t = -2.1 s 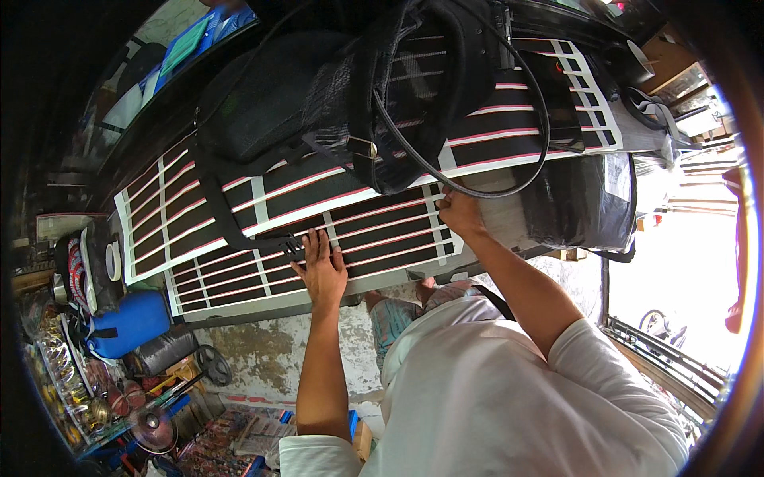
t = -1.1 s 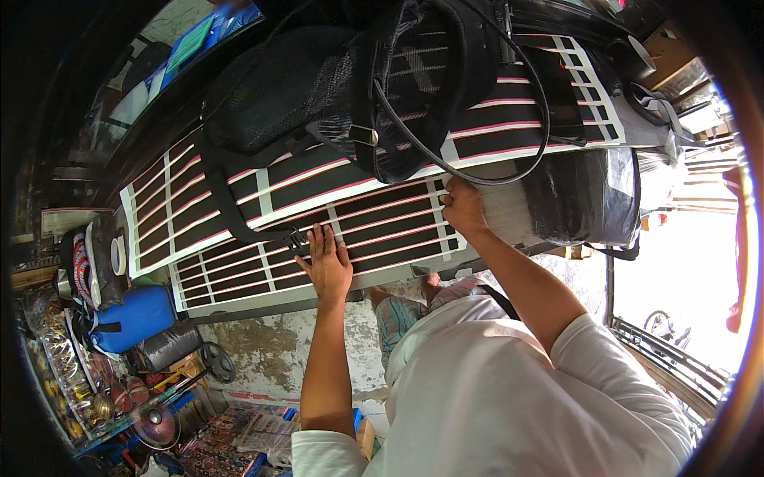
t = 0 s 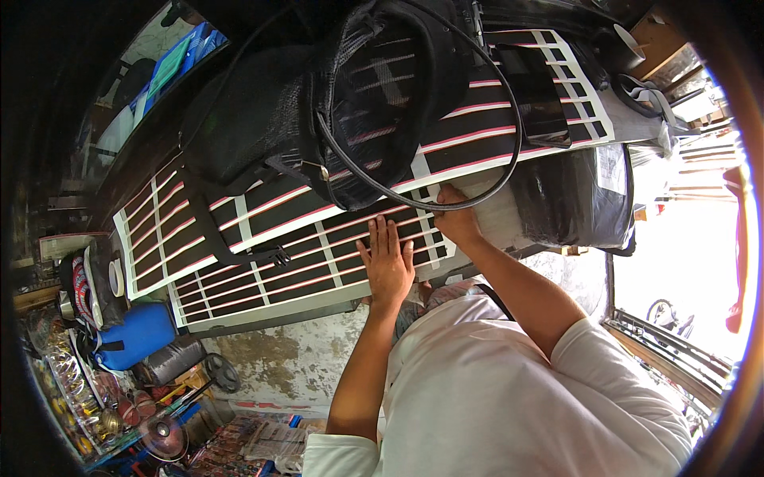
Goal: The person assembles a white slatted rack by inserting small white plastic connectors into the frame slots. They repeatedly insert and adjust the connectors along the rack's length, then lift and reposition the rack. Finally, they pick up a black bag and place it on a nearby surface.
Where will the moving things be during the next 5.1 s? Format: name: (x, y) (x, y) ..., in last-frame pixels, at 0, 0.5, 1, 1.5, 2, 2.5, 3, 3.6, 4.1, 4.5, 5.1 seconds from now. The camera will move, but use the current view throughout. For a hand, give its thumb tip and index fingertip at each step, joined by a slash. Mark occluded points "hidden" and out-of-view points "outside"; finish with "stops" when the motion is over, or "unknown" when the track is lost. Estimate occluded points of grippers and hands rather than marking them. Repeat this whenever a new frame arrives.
left hand: (412, 243)/(392, 220) (425, 237)/(407, 216) (410, 223)/(409, 215) (425, 218)/(423, 209) (418, 216)/(417, 209) (423, 213)/(420, 210) (422, 219)/(421, 209) (422, 214)/(424, 202) (339, 264)/(321, 247) (339, 266)/(320, 250) (366, 234)/(345, 215)
right hand: (432, 206)/(441, 202) (438, 207)/(440, 197) (440, 212)/(434, 199) (436, 213)/(433, 193) (437, 212)/(433, 199) (437, 210)/(433, 198) (437, 212)/(433, 198) (438, 211)/(432, 198) (426, 232)/(419, 205) (433, 223)/(429, 199) (426, 197)/(429, 189)

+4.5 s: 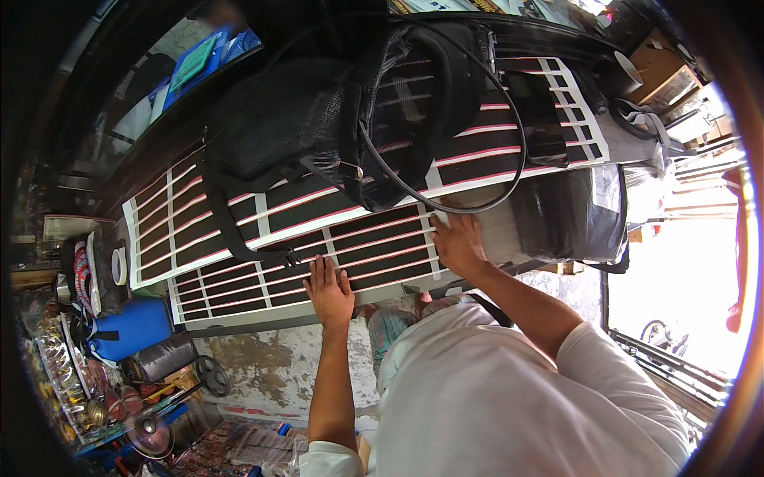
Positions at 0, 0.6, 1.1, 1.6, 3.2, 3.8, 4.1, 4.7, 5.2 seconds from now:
left hand: (342, 274)/(325, 257) (370, 244)/(352, 225) (405, 236)/(392, 216) (419, 234)/(404, 213) (416, 227)/(412, 214) (413, 218)/(415, 211) stops
right hand: (436, 236)/(433, 213) (430, 212)/(433, 204) stops

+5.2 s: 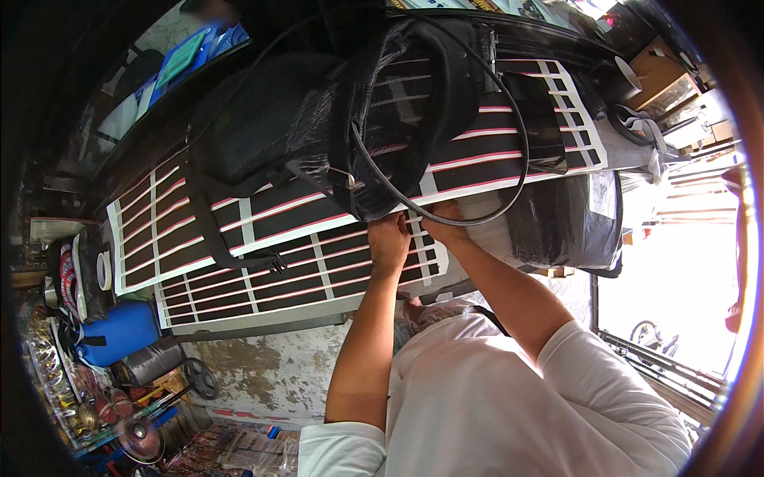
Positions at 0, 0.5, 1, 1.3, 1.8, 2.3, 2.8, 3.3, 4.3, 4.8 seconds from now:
left hand: (402, 217)/(402, 210) (401, 218)/(399, 207) (412, 220)/(409, 212) (429, 207)/(425, 182) (428, 203)/(423, 183) (320, 238)/(301, 224) (340, 236)/(323, 223) (336, 239)/(321, 226) (330, 240)/(308, 229) (381, 234)/(360, 212)
right hand: (422, 214)/(425, 213) (422, 210)/(426, 209) (422, 208)/(427, 210) (417, 208)/(424, 203) (418, 211)/(425, 205) (424, 210)/(425, 207) (419, 201)/(425, 202) (419, 202)/(427, 203) (422, 206)/(426, 209) (415, 200)/(424, 191)

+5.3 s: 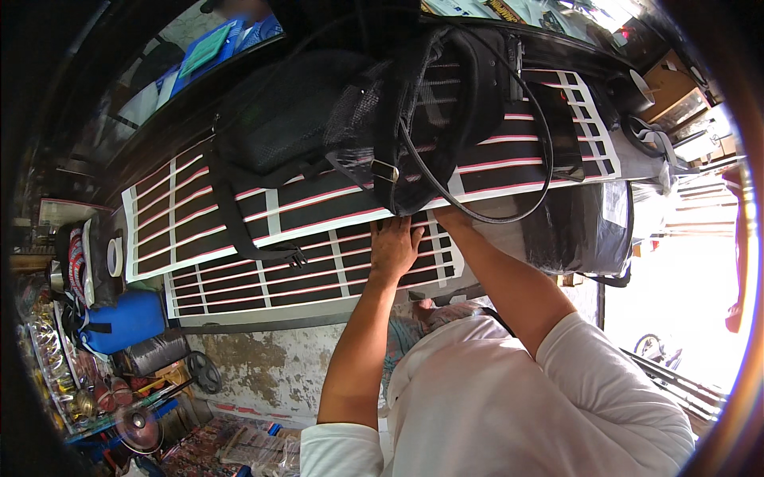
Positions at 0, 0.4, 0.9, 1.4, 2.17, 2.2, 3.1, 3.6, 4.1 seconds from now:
left hand: (422, 229)/(407, 208) (418, 232)/(407, 211) (423, 231)/(410, 211) (431, 223)/(424, 211) (438, 195)/(435, 178) (439, 193)/(437, 176) (381, 261)/(368, 245) (363, 284)/(338, 262) (363, 283)/(338, 262)
right hand: (425, 198)/(436, 183) (426, 198)/(438, 182) (434, 193)/(445, 178) (434, 186)/(441, 169) (438, 190)/(443, 171) (438, 190)/(443, 171) (450, 218)/(456, 216) (440, 226)/(452, 229) (442, 223)/(450, 226)

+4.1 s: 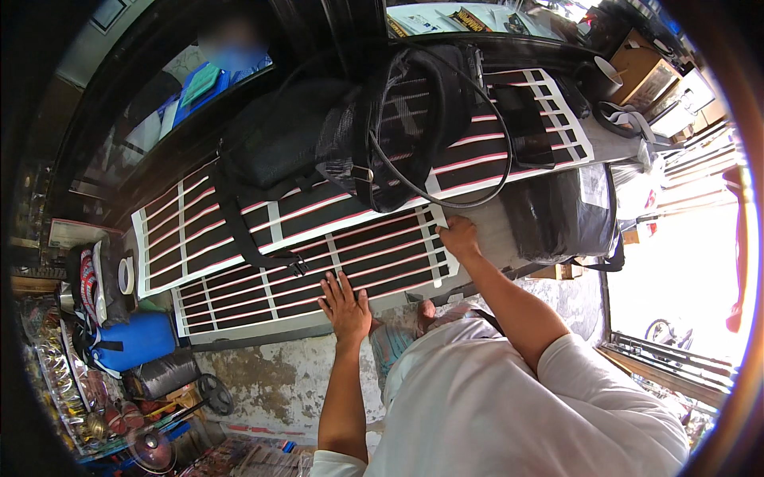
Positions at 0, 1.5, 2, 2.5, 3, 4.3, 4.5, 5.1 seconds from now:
right hand: (435, 228)/(443, 230) (418, 209)/(424, 204) (410, 208)/(414, 192) (438, 248)/(444, 240) (439, 267)/(442, 257) (451, 311)/(453, 297) (409, 309)/(411, 284) (365, 221)/(406, 181)

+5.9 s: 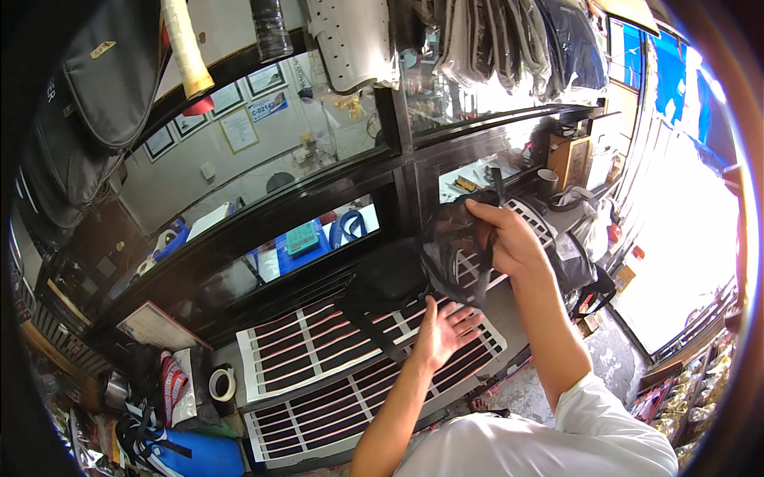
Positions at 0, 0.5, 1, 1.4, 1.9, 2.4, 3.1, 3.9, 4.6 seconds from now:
black mesh cap-like bag with straps and cable: (424, 260) (417, 275) (400, 277) (395, 285) (396, 283) (399, 289) (379, 376) (477, 391) (601, 351)
left hand: (428, 296)/(461, 298) (359, 303)/(355, 291) (359, 302)/(342, 302) (371, 320)/(354, 317) (359, 309)/(343, 313) (352, 303)/(350, 305) (328, 380)/(337, 362) (479, 375)/(460, 364) (611, 298)/(617, 303)
right hand: (473, 202)/(462, 207) (458, 233)/(451, 239) (424, 244)/(440, 241) (411, 245)/(431, 242) (412, 246)/(427, 244) (421, 251)/(413, 257) (426, 343)/(411, 340) (574, 376)/(546, 355) (656, 332)/(641, 336)

